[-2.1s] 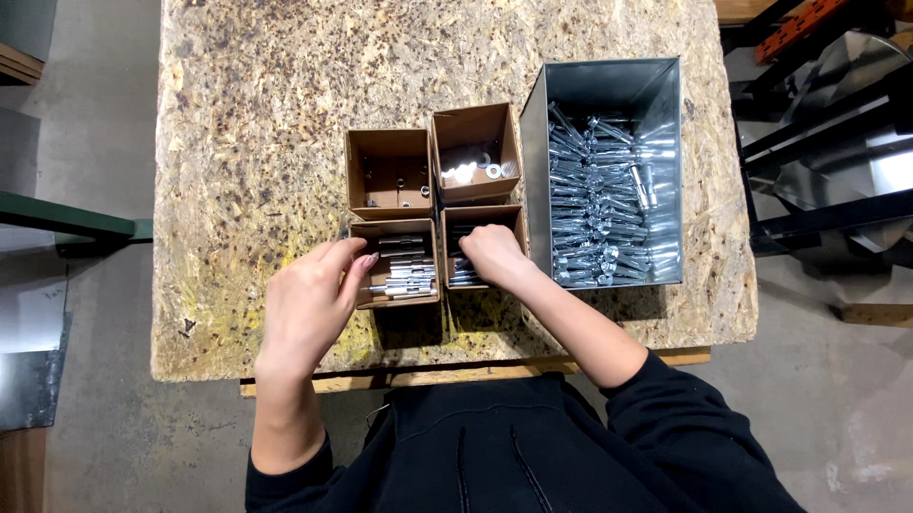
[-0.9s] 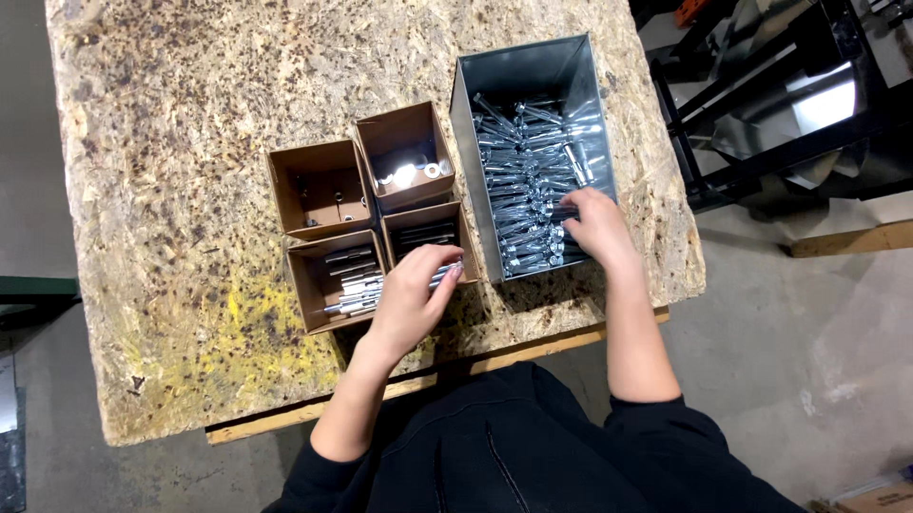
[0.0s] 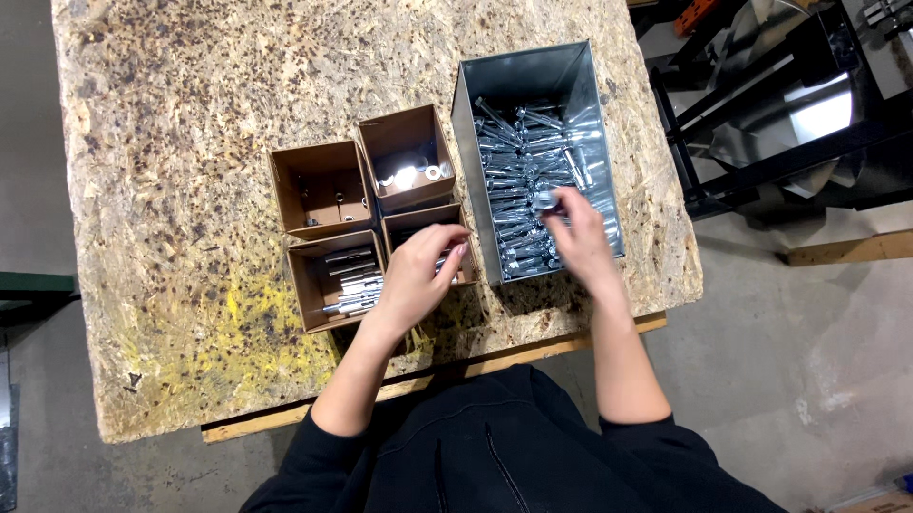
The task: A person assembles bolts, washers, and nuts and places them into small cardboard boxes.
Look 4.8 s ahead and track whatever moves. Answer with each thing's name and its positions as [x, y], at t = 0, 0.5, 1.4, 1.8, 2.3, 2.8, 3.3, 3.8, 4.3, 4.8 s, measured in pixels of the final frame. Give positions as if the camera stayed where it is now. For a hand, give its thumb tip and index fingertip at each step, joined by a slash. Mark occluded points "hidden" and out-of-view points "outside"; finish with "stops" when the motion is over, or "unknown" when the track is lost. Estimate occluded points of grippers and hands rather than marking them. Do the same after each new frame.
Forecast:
silver anchor bolt: [551, 204] [423, 261] [397, 270] [384, 256] [366, 217] [371, 219] [407, 195] [409, 182] [452, 167] [424, 207]
small hex nut: [542, 200] [412, 261] [383, 270] [371, 255] [350, 220] [354, 222] hidden hidden hidden hidden
flat silver washer: [545, 201] hidden hidden hidden [358, 221] [361, 221] [398, 190] [397, 177] [389, 140] hidden
left hand: [465, 247]/[470, 236] [405, 248]/[398, 278] [379, 267]/[373, 263] [363, 247]/[360, 255] [335, 191]/[342, 246] [348, 195]/[339, 229] [316, 170]/[290, 187] [397, 193]/[400, 171] [396, 147]/[389, 124] [406, 217]/[410, 194]
right hand: [543, 214]/[542, 202] [426, 265]/[419, 258] [396, 275]/[390, 275] [380, 261]/[374, 263] [366, 228]/[365, 214] [369, 225]/[364, 212] [401, 202]/[400, 188] [411, 195]/[406, 179] [454, 176]/[451, 161] [431, 219]/[424, 192]

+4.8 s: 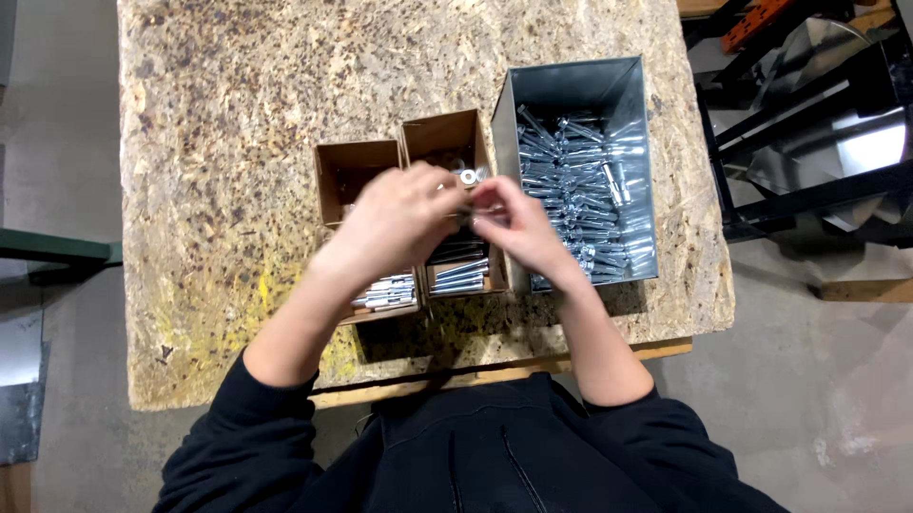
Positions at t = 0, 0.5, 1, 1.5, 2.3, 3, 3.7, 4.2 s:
silver anchor bolt: [466, 213] [432, 256] [478, 243] [460, 252] [459, 271] [459, 271] hidden hidden
silver anchor bolt: hidden hidden hidden hidden hidden [561, 263] [575, 239] [586, 240]
small hex nut: hidden hidden hidden hidden hidden hidden [568, 233] [589, 233]
flat silver washer: hidden hidden hidden hidden hidden hidden [568, 235] [587, 236]
left hand: [446, 220]/[453, 199] [356, 267]/[362, 271] [376, 282]/[379, 280] [328, 257]/[322, 247] [327, 266]/[323, 256] [353, 267]/[352, 260] [444, 280]/[449, 280] [463, 284]/[459, 282]
right hand: [470, 225]/[465, 197] [440, 268]/[431, 244] [481, 252]/[473, 242] [473, 256]/[466, 248] [528, 228]/[521, 218] [562, 273]/[554, 258] [561, 254]/[561, 237] [577, 246]/[581, 234]

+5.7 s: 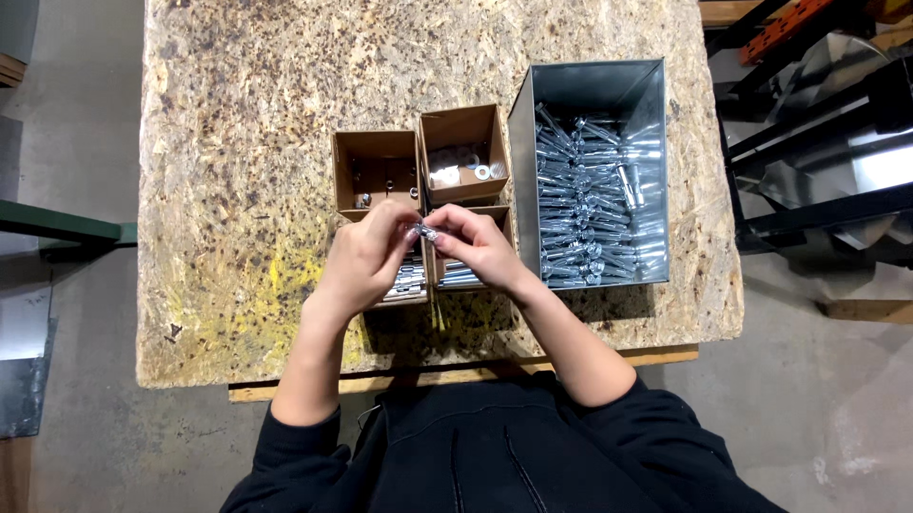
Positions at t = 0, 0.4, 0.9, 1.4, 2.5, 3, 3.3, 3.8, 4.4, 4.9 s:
silver anchor bolt: [435, 232] [426, 217] [413, 200] [422, 192] [465, 179] [506, 154] [523, 162] [504, 187] [479, 220] [489, 219]
small hex nut: [421, 229] [410, 215] [398, 194] [402, 180] hidden hidden hidden hidden hidden hidden
flat silver washer: [427, 231] [416, 216] [413, 201] [409, 186] [448, 174] [441, 124] hidden hidden hidden hidden
left hand: [413, 234]/[414, 219] [405, 209]/[399, 208] [396, 172]/[386, 195] [401, 170]/[395, 176] [453, 186]/[463, 164] [442, 133]/[452, 111] [442, 120]/[441, 107] [441, 221]/[444, 203] [365, 271]/[371, 270] [360, 239]/[358, 229]
right hand: [429, 239]/[418, 234] [420, 223]/[409, 214] [409, 207]/[399, 195] [411, 198]/[406, 181] [463, 187]/[455, 173] [506, 163]/[500, 149] [526, 172]/[518, 158] [457, 202]/[451, 191] [486, 217]/[476, 215] [496, 226]/[490, 214]

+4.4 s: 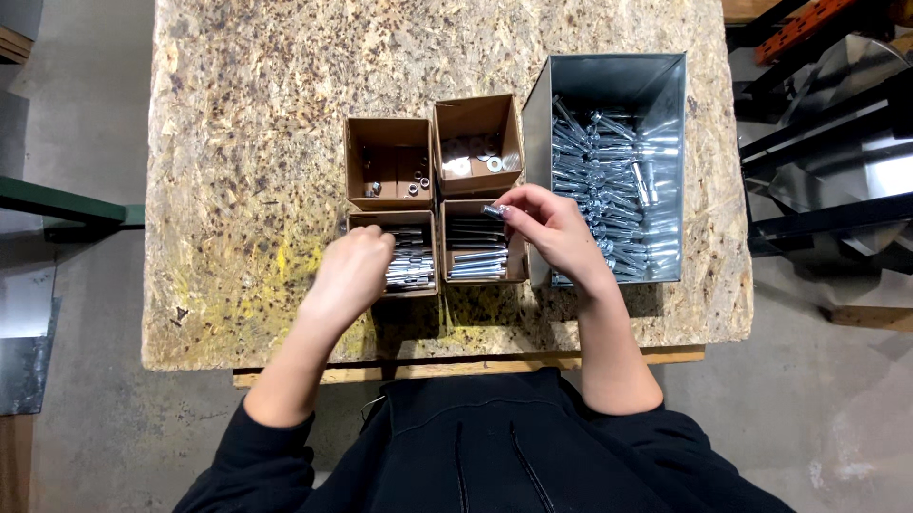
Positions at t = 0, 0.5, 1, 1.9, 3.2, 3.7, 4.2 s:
silver anchor bolt: [495, 212] [506, 211] [510, 215] [481, 253] hidden hidden hidden
silver anchor bolt with nut and washer: hidden hidden hidden hidden [619, 238] [546, 237] [452, 221]
left hand: [374, 261]/[380, 260] [373, 228]/[371, 218] [394, 267]/[404, 266] [332, 237]/[352, 215] [559, 258]/[567, 251] [534, 234]/[539, 216] [411, 207]/[420, 237]
right hand: [502, 210]/[492, 207] [512, 219]/[507, 206] [514, 224]/[509, 209] [544, 210]/[541, 191] [609, 250]/[614, 243] [541, 243]/[538, 228] [448, 231]/[451, 219]

